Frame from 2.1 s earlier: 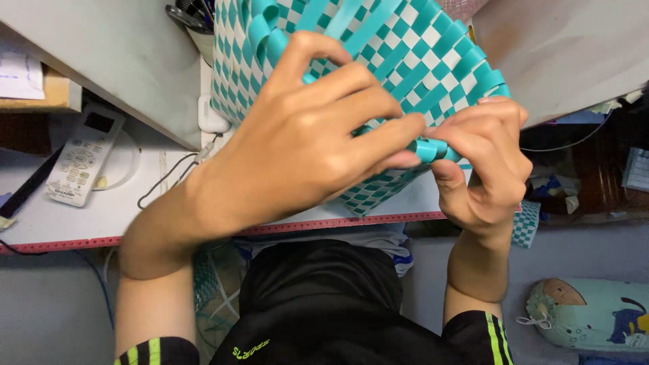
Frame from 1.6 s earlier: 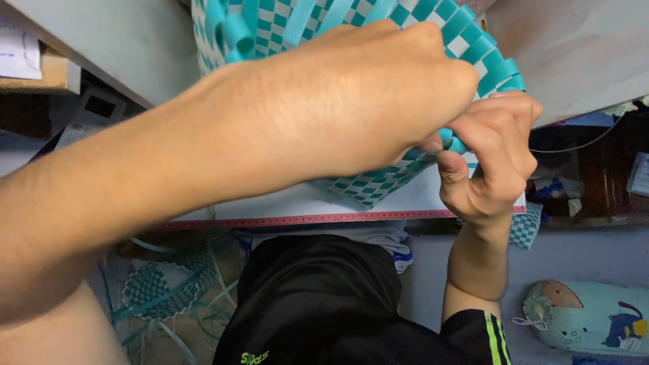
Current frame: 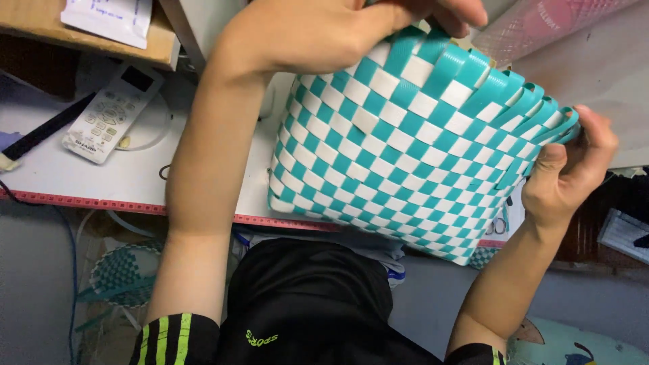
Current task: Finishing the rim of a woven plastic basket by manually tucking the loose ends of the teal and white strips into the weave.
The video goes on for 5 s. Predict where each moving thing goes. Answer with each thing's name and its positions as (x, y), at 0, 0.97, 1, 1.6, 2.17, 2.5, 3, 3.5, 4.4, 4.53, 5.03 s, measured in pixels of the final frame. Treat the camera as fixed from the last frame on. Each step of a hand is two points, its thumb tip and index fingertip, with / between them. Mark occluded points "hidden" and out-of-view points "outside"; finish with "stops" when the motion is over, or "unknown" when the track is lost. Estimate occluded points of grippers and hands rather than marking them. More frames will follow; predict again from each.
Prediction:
large teal and white woven basket: (411, 137) (412, 132) (416, 127) (444, 115) (458, 110) (442, 91) (437, 124) (432, 141) (432, 141) stops
left hand: (426, 2)/(481, 17) (445, 64)/(395, 70) (446, 66)/(400, 70) (389, 108)/(340, 117) (320, 157)/(344, 165) (336, 122)/(358, 141) (375, 114)/(360, 74) (372, 154)/(315, 165) (371, 113)/(321, 143) (365, 105)/(324, 139) (322, 88)/(331, 119)
right hand: (556, 146)/(578, 108) (563, 172)/(601, 145) (565, 174)/(603, 146) (589, 162)/(609, 128) (560, 160)/(557, 132) (541, 160)/(523, 133) (590, 171)/(589, 140) (581, 170)/(579, 139) (578, 180)/(583, 149) stops

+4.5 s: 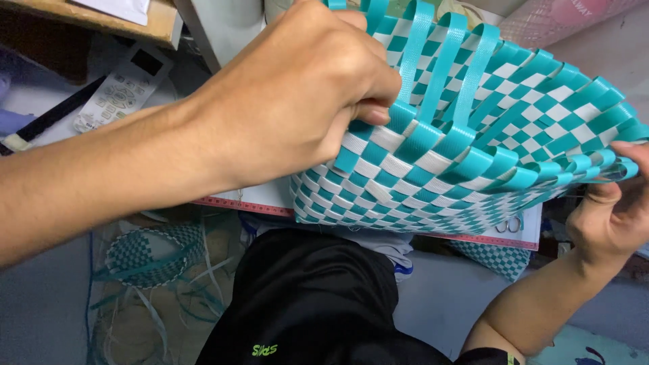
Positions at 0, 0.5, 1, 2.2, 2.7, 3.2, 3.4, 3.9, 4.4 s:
large teal and white woven basket: (446, 130) (450, 126) (484, 116) (424, 116) (434, 124) (428, 125) (428, 124) (423, 126) (419, 121)
left hand: (377, 90)/(332, 124) (332, 71)/(341, 105) unknown
right hand: (607, 177)/(612, 148) (606, 181)/(617, 148) (572, 199)/(598, 166) (487, 174)/(504, 177) (496, 203)/(505, 198) (496, 193)/(507, 187) (506, 192)/(518, 192) (499, 193)/(514, 194) (496, 165)/(508, 178)

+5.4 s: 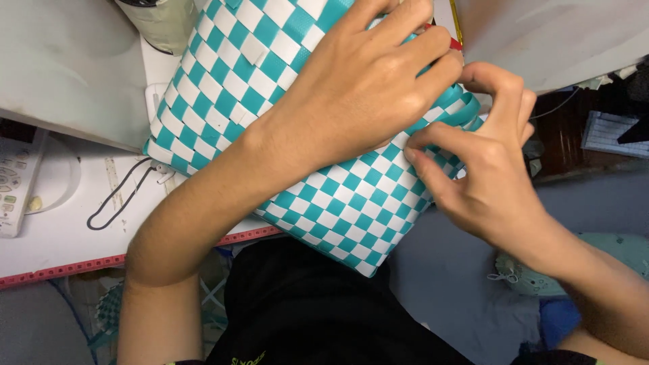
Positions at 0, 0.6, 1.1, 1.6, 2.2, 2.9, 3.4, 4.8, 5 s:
large teal and white woven basket: (316, 122) (312, 126) (311, 129) (310, 133) (320, 139) (322, 140) (317, 147) stops
left hand: (432, 46)/(431, 63) (420, 51)/(436, 64) (427, 56)/(433, 79) (418, 60)/(435, 84) (464, 74)/(448, 104) (458, 79)/(449, 115) (467, 102)/(448, 135) (467, 103)/(444, 136) (478, 111)/(446, 140)
right hand: (409, 143)/(413, 146) (466, 127)/(465, 102) (458, 124)/(498, 155) (487, 141)/(523, 165) (460, 165)/(501, 187) (487, 170)/(519, 185) (468, 200)/(519, 210) (461, 203)/(511, 216) (446, 205)/(498, 226)

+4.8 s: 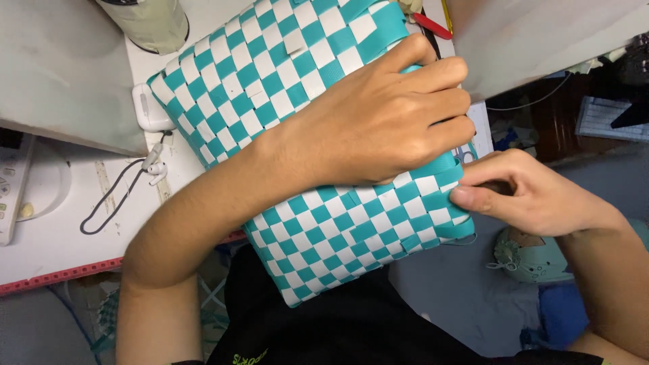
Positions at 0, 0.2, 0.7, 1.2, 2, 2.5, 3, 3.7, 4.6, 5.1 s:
large teal and white woven basket: (307, 144) (308, 146) (306, 139) (301, 140) (294, 134) (293, 126) (292, 125) (293, 125) (301, 130) (301, 132)
left hand: (451, 96)/(430, 130) (462, 104)/(432, 134) (453, 97)/(423, 125) (450, 96)/(432, 118) (438, 81)/(423, 105) (433, 65)/(421, 91) (431, 61)/(420, 87) (436, 63)/(424, 81) (437, 61)/(425, 94) (452, 81)/(431, 110)
right hand: (451, 196)/(501, 207) (436, 199)/(488, 218) (435, 181)/(466, 198) (363, 220)/(362, 215) (368, 204)/(373, 206) (378, 191)/(387, 196) (378, 188)/(391, 191) (379, 192)/(384, 197) (471, 142)/(510, 173) (438, 164)/(461, 195)

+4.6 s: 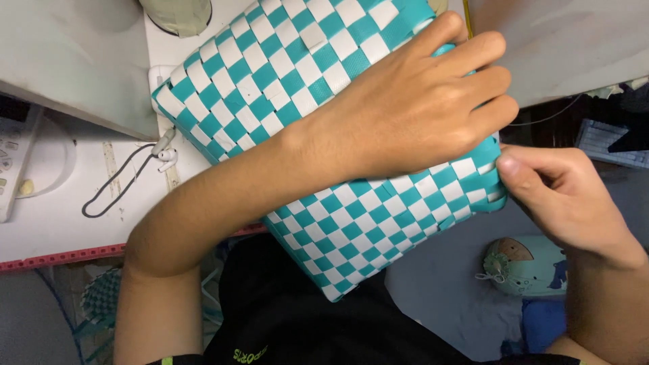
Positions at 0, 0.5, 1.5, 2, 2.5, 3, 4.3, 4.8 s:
large teal and white woven basket: (330, 132) (330, 134) (334, 132) (323, 120) (318, 118) (317, 116) (306, 111) (305, 110)
left hand: (487, 77)/(467, 109) (498, 98)/(471, 125) (496, 90)/(469, 111) (443, 53)/(447, 79) (442, 57)/(443, 83) (447, 68)/(451, 72) (493, 99)/(438, 107) (496, 118)/(454, 94)
right hand: (499, 159)/(535, 193) (462, 177)/(482, 211) (448, 175)/(467, 204) (484, 159)/(510, 185) (451, 175)/(482, 200) (442, 178)/(443, 189) (417, 187)/(406, 206) (413, 214)/(408, 197)

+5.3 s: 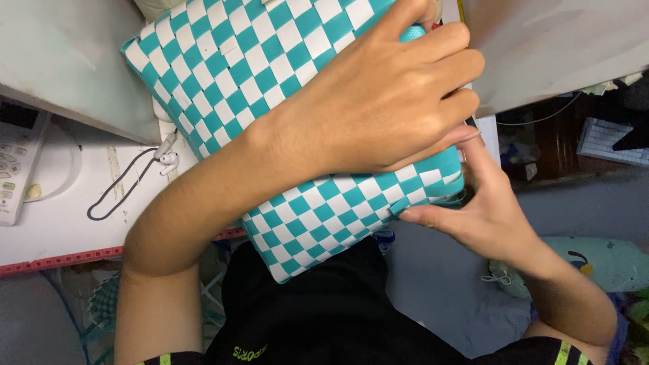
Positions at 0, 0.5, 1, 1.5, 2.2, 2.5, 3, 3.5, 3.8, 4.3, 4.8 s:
large teal and white woven basket: (298, 114) (302, 110) (294, 127) (294, 132) stops
left hand: (483, 126)/(436, 102) (368, 186)/(374, 156) (331, 210)/(333, 172) (329, 222)/(336, 178) (289, 193)/(297, 186) (289, 196)/(296, 193) (290, 192)/(296, 192) (290, 192)/(295, 192) (287, 191)/(296, 189) (291, 190)/(295, 190) (296, 192)/(300, 191)
right hand: (404, 212)/(433, 159) (380, 206)/(400, 217) (356, 222)/(345, 195) (359, 219)/(350, 201) (352, 218)/(350, 213) (348, 216)/(348, 208) (350, 216)/(353, 208) (359, 217)/(351, 196) (398, 219)/(391, 230) (394, 219)/(433, 229) (398, 217)/(412, 236)

